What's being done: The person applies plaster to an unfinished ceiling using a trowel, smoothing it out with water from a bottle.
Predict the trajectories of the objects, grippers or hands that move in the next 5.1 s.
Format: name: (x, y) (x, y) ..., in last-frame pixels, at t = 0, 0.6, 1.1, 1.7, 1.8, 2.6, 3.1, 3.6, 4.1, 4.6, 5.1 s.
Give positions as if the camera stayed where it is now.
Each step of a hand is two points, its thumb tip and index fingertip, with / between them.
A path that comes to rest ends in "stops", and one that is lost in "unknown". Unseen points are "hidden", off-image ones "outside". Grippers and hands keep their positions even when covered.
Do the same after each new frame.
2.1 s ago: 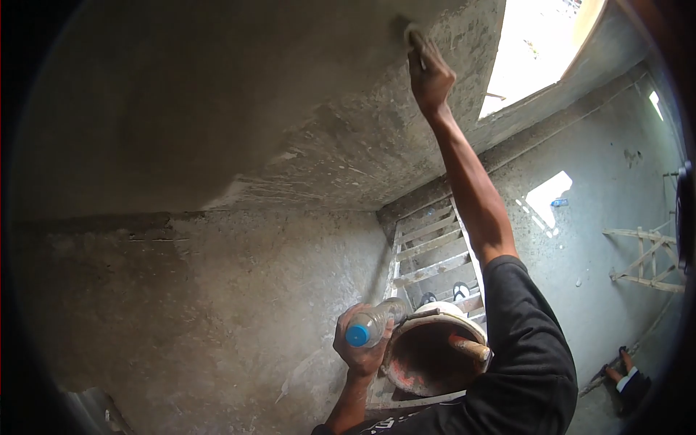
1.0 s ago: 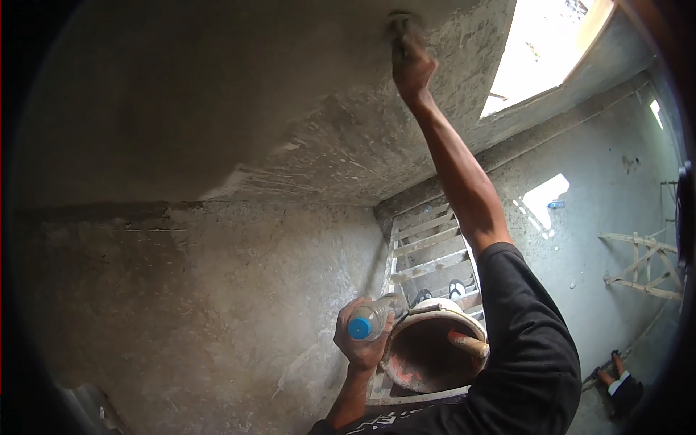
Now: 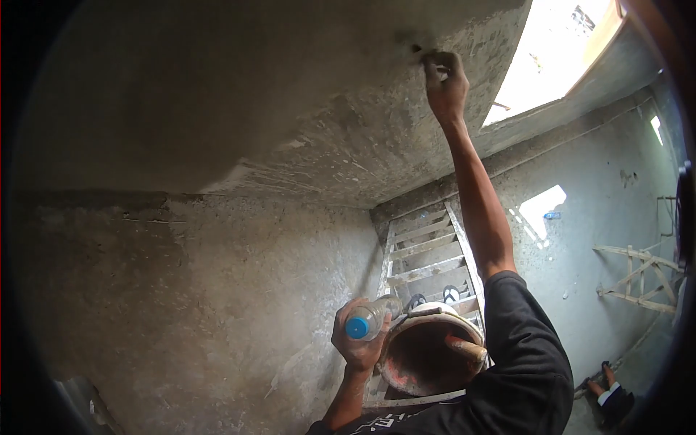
clear plastic water bottle with blue cap: (370, 318) (369, 319) (366, 316) (366, 317) (367, 317) (365, 316) (361, 318) (361, 317) (358, 318) (357, 318) (340, 319)
small cement-covered smoothing pad: (433, 59) (444, 61) (383, 80) (415, 74) (427, 51) (368, 81) (357, 105) (395, 47) (400, 39) (378, 61) (318, 53)
left hand: (389, 316)/(361, 302) (388, 316)/(359, 303) (385, 316)/(355, 301) (386, 316)/(357, 301) (387, 316)/(357, 301) (385, 314)/(355, 300) (383, 316)/(353, 301) (382, 316)/(351, 302) (379, 315)/(350, 302) (379, 315)/(344, 300) (362, 316)/(327, 305)
right hand: (428, 59)/(434, 54) (440, 61)/(443, 55) (390, 80)/(386, 69) (416, 81)/(413, 67) (423, 61)/(423, 47) (379, 85)/(379, 71) (362, 108)/(359, 95) (395, 62)/(401, 46) (397, 54)/(396, 38) (379, 72)/(382, 56) (321, 72)/(315, 55)

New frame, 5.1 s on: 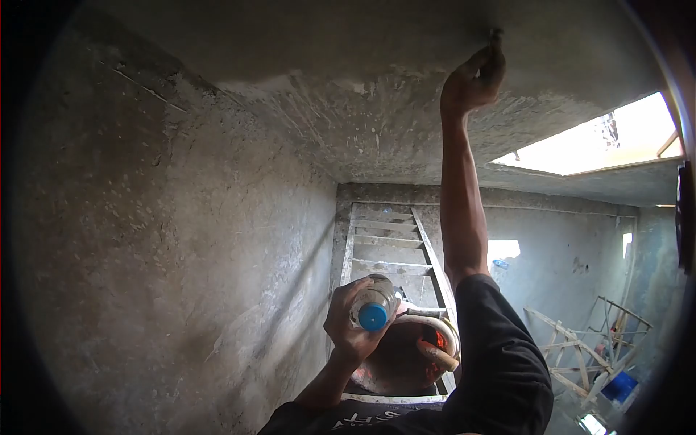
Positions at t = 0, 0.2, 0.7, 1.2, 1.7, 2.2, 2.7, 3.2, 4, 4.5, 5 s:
clear plastic water bottle with blue cap: (375, 303) (378, 305) (378, 303) (374, 320) (382, 360) (346, 356) (360, 350) (366, 347) (378, 344) (417, 376) (401, 394)
small cement-covered smoothing pad: (495, 38) (422, 42) (412, 50) (450, 263) (451, 314) (436, 315) (450, 303) (453, 303) (454, 301) (607, 315) (487, 337)
left hand: (398, 305)/(369, 284) (401, 306)/(372, 285) (399, 302)/(373, 283) (396, 324)/(369, 297) (398, 368)/(404, 337) (397, 345)/(408, 334) (416, 334)/(427, 326) (422, 330)/(433, 324) (430, 330)/(448, 320) (444, 364)/(454, 357) (424, 382)/(421, 378)
right hand: (475, 50)/(484, 35) (418, 56)/(416, 41) (410, 73)/(404, 59) (454, 256)/(451, 244) (456, 329)/(462, 299) (440, 317)/(435, 304) (453, 301)/(455, 290) (453, 303)/(459, 288) (455, 306)/(463, 279) (602, 327)/(605, 311) (486, 330)/(489, 328)

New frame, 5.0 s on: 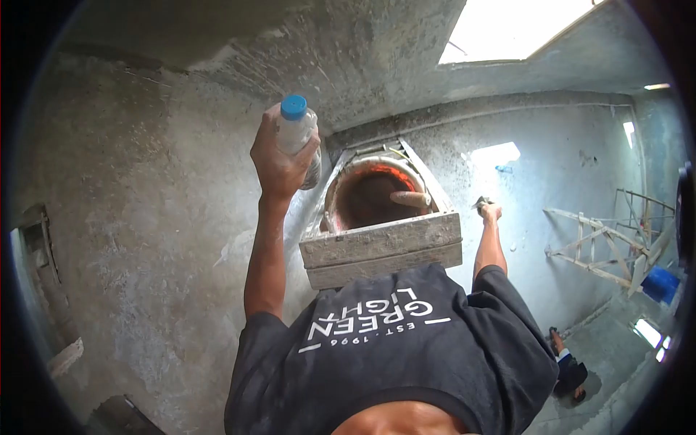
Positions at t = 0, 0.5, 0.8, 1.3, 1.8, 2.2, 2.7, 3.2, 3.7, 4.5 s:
clear plastic water bottle with blue cap: (298, 138) (277, 139) (251, 151) (257, 140) (264, 147) (263, 149) (267, 144) (271, 142) stops
small cement-covered smoothing pad: (483, 204) (435, 109) (401, 12) (410, 50) outside outside outside (277, 2) (282, 0) outside
left hand: (317, 130)/(295, 107) (287, 131)/(266, 127) (263, 144)/(241, 139) (269, 133)/(247, 129) (276, 141)/(254, 137) (274, 142)/(253, 139) (278, 140)/(256, 135) (282, 138)/(260, 132) (284, 138)/(262, 130) (290, 137)/(267, 130)
right hand: (478, 196)/(482, 196) (439, 103)/(436, 100) (407, 8)/(401, 6) (420, 53)/(422, 52) outside outside (305, 2)/outside (289, 1)/outside (291, 2)/outside (294, 0)/outside

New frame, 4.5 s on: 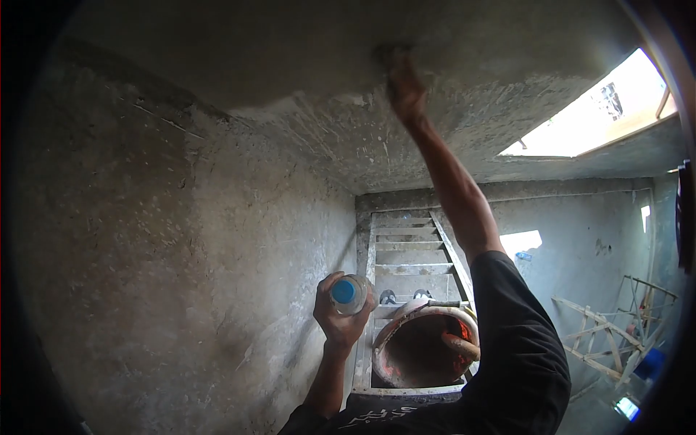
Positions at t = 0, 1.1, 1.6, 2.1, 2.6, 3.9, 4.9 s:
clear plastic water bottle with blue cap: (351, 295) (350, 297) (350, 295) (346, 296) (338, 296) (353, 341) (350, 315)
small cement-covered smoothing pad: (394, 54) (409, 79) (362, 70) (367, 77) (409, 4) (412, 267) (414, 258)
left hand: (370, 292)/(342, 276) (369, 293)/(342, 278) (368, 292)/(342, 277) (365, 293)/(337, 279) (358, 293)/(332, 279) (389, 324)/(359, 284) (394, 306)/(368, 275)
right hand: (403, 69)/(394, 60) (412, 85)/(402, 71) (374, 79)/(375, 63) (370, 87)/(364, 73) (410, 20)/(404, 3) (414, 262)/(405, 250) (414, 246)/(406, 239)

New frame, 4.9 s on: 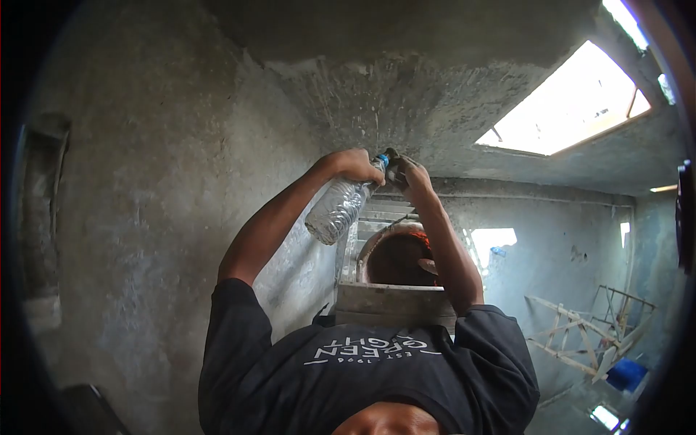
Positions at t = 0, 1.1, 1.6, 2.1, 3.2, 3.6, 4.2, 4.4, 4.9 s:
clear plastic water bottle with blue cap: (345, 201) (338, 156) (332, 165) (327, 164) (330, 168) (329, 171) (329, 170) (328, 170) (322, 170)
small cement-covered smoothing pad: (396, 170) (396, 112) (393, 18) (402, 22) (386, 31) (409, 20) (370, 48) (388, 50) (374, 41)
left hand: (381, 187)/(361, 174) (353, 156)/(340, 138) (347, 167)/(332, 153) (343, 165)/(327, 151) (348, 172)/(332, 156) (345, 176)/(329, 159) unknown
right hand: (396, 158)/(390, 155) (395, 102)/(395, 100) (390, 29)/(387, 15) (398, 28)/(396, 17) (382, 42)/(384, 27) (402, 29)/(410, 18) (372, 56)/(375, 42) (383, 55)/(391, 41) (366, 46)/(380, 35)

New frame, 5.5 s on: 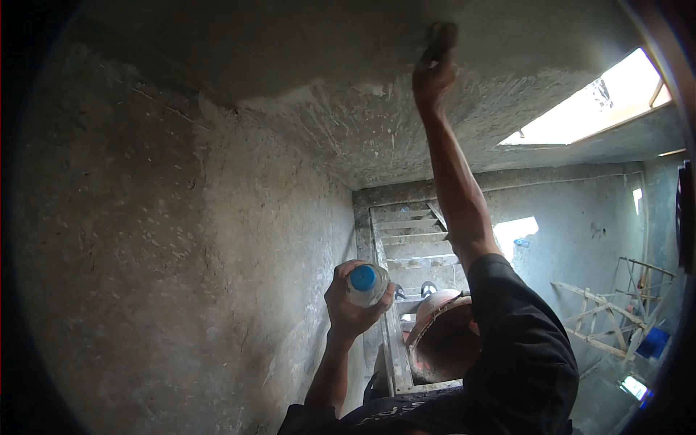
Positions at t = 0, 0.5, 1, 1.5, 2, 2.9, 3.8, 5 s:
clear plastic water bottle with blue cap: (368, 285) (372, 286) (374, 286) (373, 286) (374, 286) (370, 287) (375, 286) (404, 343)
small cement-covered smoothing pad: (440, 36) (439, 36) (440, 42) (425, 46) (419, 52) (425, 68) (442, 77) (503, 282)
left hand: (392, 288)/(363, 266) (396, 289)/(368, 266) (398, 290)/(371, 266) (397, 290)/(371, 266) (398, 290)/(371, 267) (395, 290)/(368, 267) (399, 290)/(374, 267) (424, 346)/(409, 325)
right hand: (437, 48)/(466, 32) (430, 56)/(444, 35) (429, 56)/(444, 37) (420, 59)/(428, 42) (414, 67)/(421, 48) (427, 76)/(443, 60) (442, 77)/(451, 59) (512, 282)/(505, 271)

